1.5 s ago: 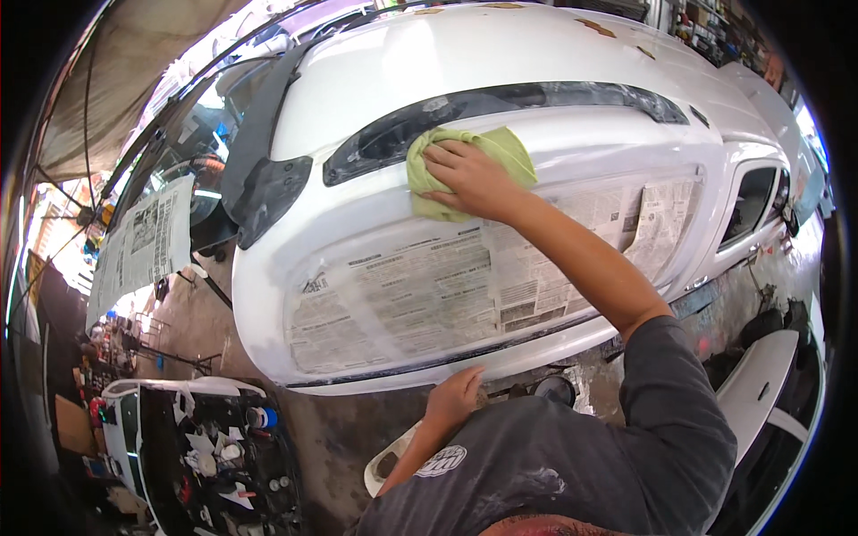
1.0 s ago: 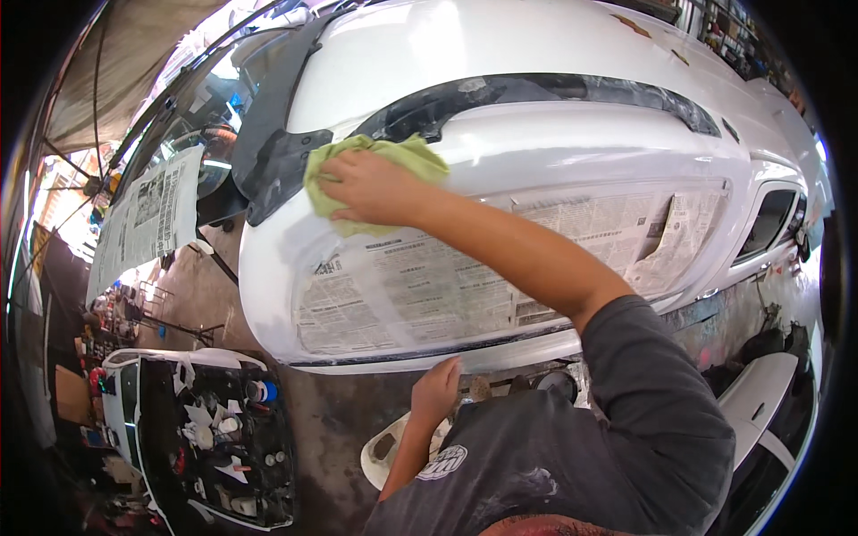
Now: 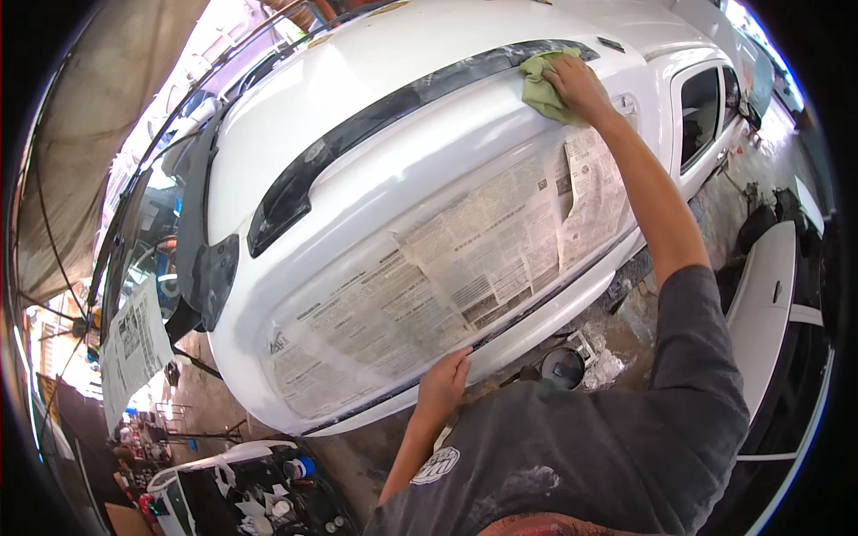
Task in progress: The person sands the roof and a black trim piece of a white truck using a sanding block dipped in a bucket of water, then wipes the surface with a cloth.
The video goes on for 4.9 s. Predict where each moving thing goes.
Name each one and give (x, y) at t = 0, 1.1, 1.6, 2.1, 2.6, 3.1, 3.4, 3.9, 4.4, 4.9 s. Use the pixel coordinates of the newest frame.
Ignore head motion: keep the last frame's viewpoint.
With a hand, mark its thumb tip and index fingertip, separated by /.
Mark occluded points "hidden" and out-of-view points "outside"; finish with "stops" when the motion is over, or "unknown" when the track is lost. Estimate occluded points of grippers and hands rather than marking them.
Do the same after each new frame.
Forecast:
green cloth: (550, 84) (396, 173) (573, 85) (600, 68) (597, 72) (528, 106) (439, 155) (324, 238) (258, 297) (229, 331)
left hand: (467, 363)/(467, 352) (421, 196)/(410, 152) (587, 109)/(594, 86) (617, 68)/(606, 62) (610, 91)/(611, 66) (539, 127)/(552, 102) (451, 180)/(472, 152) (330, 263)/(343, 235) (267, 315)/(269, 292) (234, 346)/(228, 329)
right hand: (544, 74)/(547, 66) (576, 353)/(579, 340) (595, 391)/(598, 385) (579, 429)/(584, 424) (573, 437)/(580, 432) (584, 410)/(591, 403) (593, 390)/(597, 380) (579, 368)/(581, 357) (578, 355)/(579, 344) (580, 339)/(580, 328)

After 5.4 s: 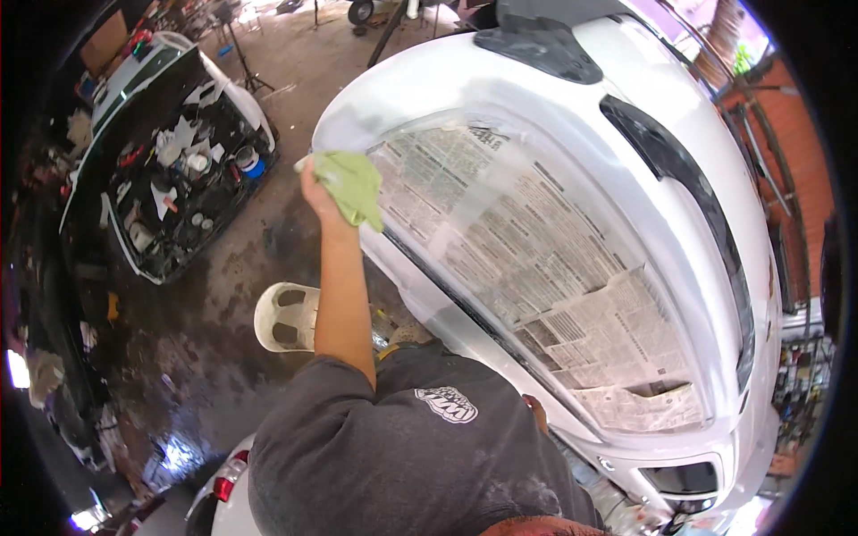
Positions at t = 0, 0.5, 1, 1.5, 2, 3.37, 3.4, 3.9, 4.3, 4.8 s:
green cloth: (349, 185) (374, 142) (439, 114) (518, 122) (613, 225) (433, 56) (433, 53) (437, 58) (527, 71) (569, 125)
left hand: (305, 166)/(333, 151) (333, 128)/(342, 111) (387, 91)/(402, 69) (492, 91)/(501, 84) (611, 209)/(615, 196) (406, 71)/(395, 54) (402, 75)/(393, 58) (414, 137)/(394, 109) (550, 127)/(530, 75) (554, 123)/(561, 95)
right hand: (518, 404)/(522, 395) (515, 398)/(520, 390) (509, 398)/(515, 389) (513, 400)/(519, 389) (522, 397)/(529, 386) (432, 64)/(438, 52) (428, 61)/(437, 52) (442, 65)/(444, 52) (553, 105)/(559, 99) (761, 237)/(775, 233)

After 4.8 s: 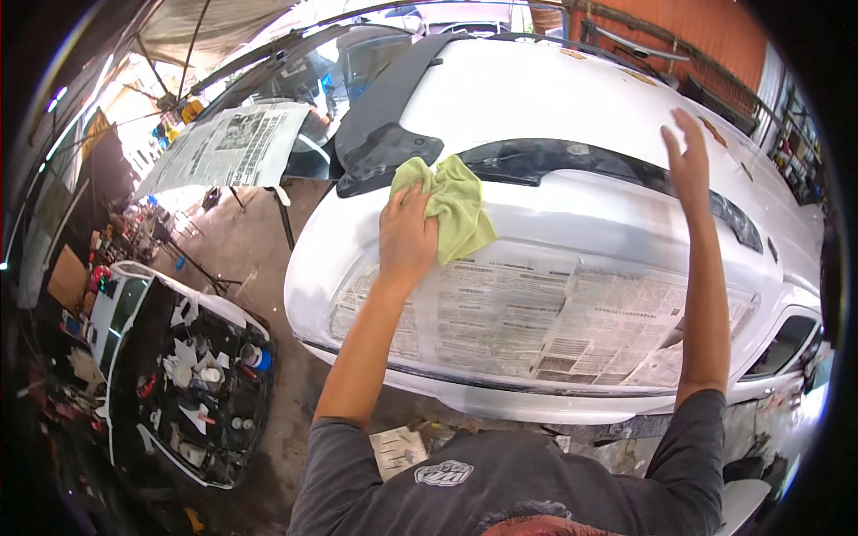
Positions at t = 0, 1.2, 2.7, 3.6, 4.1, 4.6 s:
green cloth: (446, 205) (638, 104) (450, 144) (745, 316) (608, 413) (632, 419)
left hand: (434, 214)/(425, 186) (636, 98)/(633, 86) (371, 113)/(354, 101) (372, 108)/(351, 99) (607, 380)/(620, 372) (605, 455)/(626, 404)
right hand: (663, 131)/(672, 112) (647, 76)/(637, 72) (466, 137)/(450, 141) (735, 297)/(758, 276) (645, 414)/(650, 385) (668, 371)/(668, 353)

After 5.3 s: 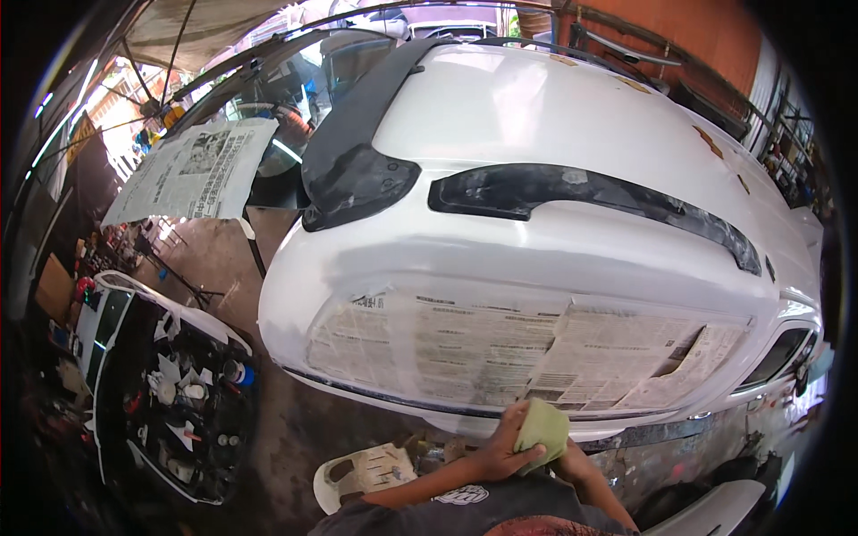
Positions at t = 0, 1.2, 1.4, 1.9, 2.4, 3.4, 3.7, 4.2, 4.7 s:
green cloth: (542, 431) (372, 235) (340, 261) (381, 214) (358, 369) (396, 451) (387, 444) (386, 443) (397, 451)
left hand: (542, 446)/(541, 409) (380, 211)/(373, 189) (344, 241)/(348, 216) (409, 181)/(398, 160) (365, 375)/(362, 338) (402, 457)/(390, 449) (390, 448)/(379, 443) (388, 451)/(384, 445) (396, 461)/(398, 453)
right hand: (542, 440)/(530, 432) (513, 471)/(498, 451) (533, 469)/(522, 449) (528, 475)/(515, 453) (531, 460)/(522, 447) (504, 485)/(503, 486) (506, 486)/(506, 487) (490, 477)/(491, 477) (519, 485)/(514, 484)

